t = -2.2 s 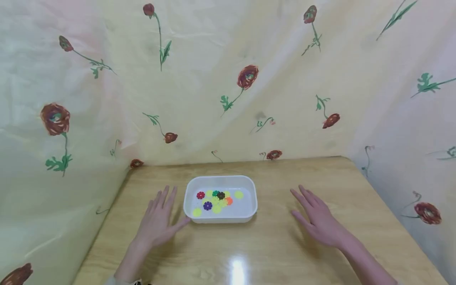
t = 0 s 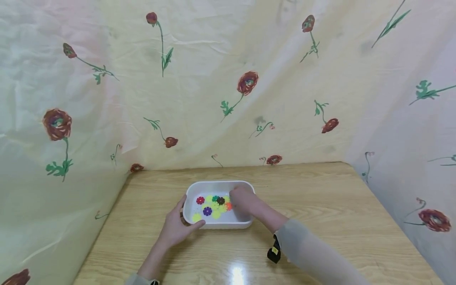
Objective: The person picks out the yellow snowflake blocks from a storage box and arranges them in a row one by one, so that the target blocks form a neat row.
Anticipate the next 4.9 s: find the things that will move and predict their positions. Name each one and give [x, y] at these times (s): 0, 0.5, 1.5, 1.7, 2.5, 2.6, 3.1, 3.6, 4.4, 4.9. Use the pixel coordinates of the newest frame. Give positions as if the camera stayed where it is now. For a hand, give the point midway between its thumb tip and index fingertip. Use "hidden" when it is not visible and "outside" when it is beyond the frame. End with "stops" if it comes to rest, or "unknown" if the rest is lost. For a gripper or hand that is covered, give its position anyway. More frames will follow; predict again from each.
yellow snowflake block: hidden hidden hidden hidden [255, 185] [260, 185] [268, 188] [266, 198] [262, 206] [262, 206]
right hand: [242, 203] [242, 204] [246, 206] [246, 208] [260, 189] [267, 188] [275, 190] [272, 200] [270, 209] [269, 209]

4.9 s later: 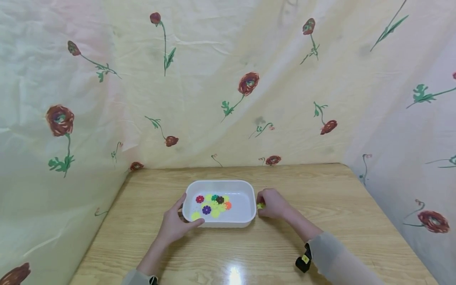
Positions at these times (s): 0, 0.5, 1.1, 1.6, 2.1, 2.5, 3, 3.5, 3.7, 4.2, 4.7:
yellow snowflake block: [222, 207] [222, 207] [222, 207] [222, 207] [222, 207] [222, 208] [224, 209] [226, 204] [233, 194] [261, 183] [273, 190]
right hand: [268, 209] [267, 209] [267, 185] [236, 197] [229, 207] [230, 210] [231, 211] [232, 208] [239, 197] [268, 184] [280, 192]

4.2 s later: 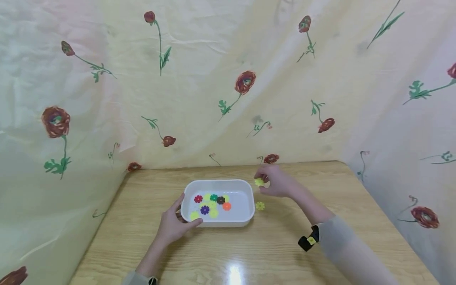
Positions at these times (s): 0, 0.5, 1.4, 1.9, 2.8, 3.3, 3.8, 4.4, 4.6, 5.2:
yellow snowflake block: [259, 182] [271, 190] [271, 203] stops
right hand: [265, 184] [277, 192] [279, 204] [277, 206] [277, 207] [279, 210] [278, 201] [268, 190] [264, 188] [251, 187]

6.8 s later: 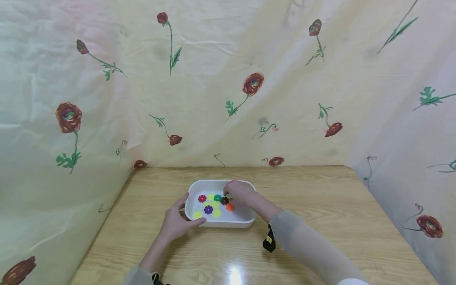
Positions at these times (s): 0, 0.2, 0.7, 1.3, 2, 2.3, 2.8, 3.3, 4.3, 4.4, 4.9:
yellow snowflake block: [229, 199] [229, 199] hidden hidden [235, 193] [240, 189] [254, 185] [273, 186] [290, 198] [290, 198] [287, 204]
right hand: [235, 199] [235, 198] [237, 203] [237, 205] [241, 197] [245, 192] [258, 188] [279, 188] [296, 200] [295, 201] [293, 207]

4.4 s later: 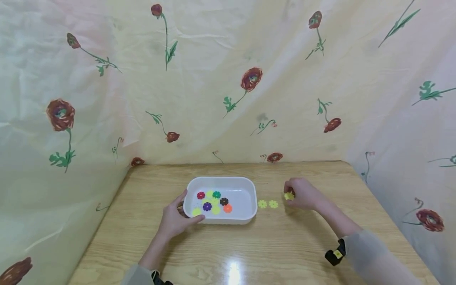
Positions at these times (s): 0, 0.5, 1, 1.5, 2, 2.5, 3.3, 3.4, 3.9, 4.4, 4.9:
yellow snowflake block: [289, 196] [285, 201] stops
right hand: [294, 198] [292, 204] [290, 205] [290, 205] [290, 206] [285, 198] [237, 191] [233, 194] [222, 208] stops

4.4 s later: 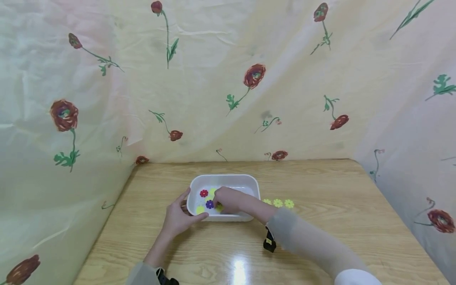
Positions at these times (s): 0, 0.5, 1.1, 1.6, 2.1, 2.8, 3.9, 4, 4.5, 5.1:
yellow snowflake block: [219, 208] [218, 208] [221, 202] [241, 186] [271, 186] [287, 188] [296, 191] [297, 191] [302, 196] [302, 199]
right hand: [224, 211] [225, 211] [228, 204] [248, 188] [278, 187] [294, 190] [303, 192] [304, 193] [309, 197] [309, 201]

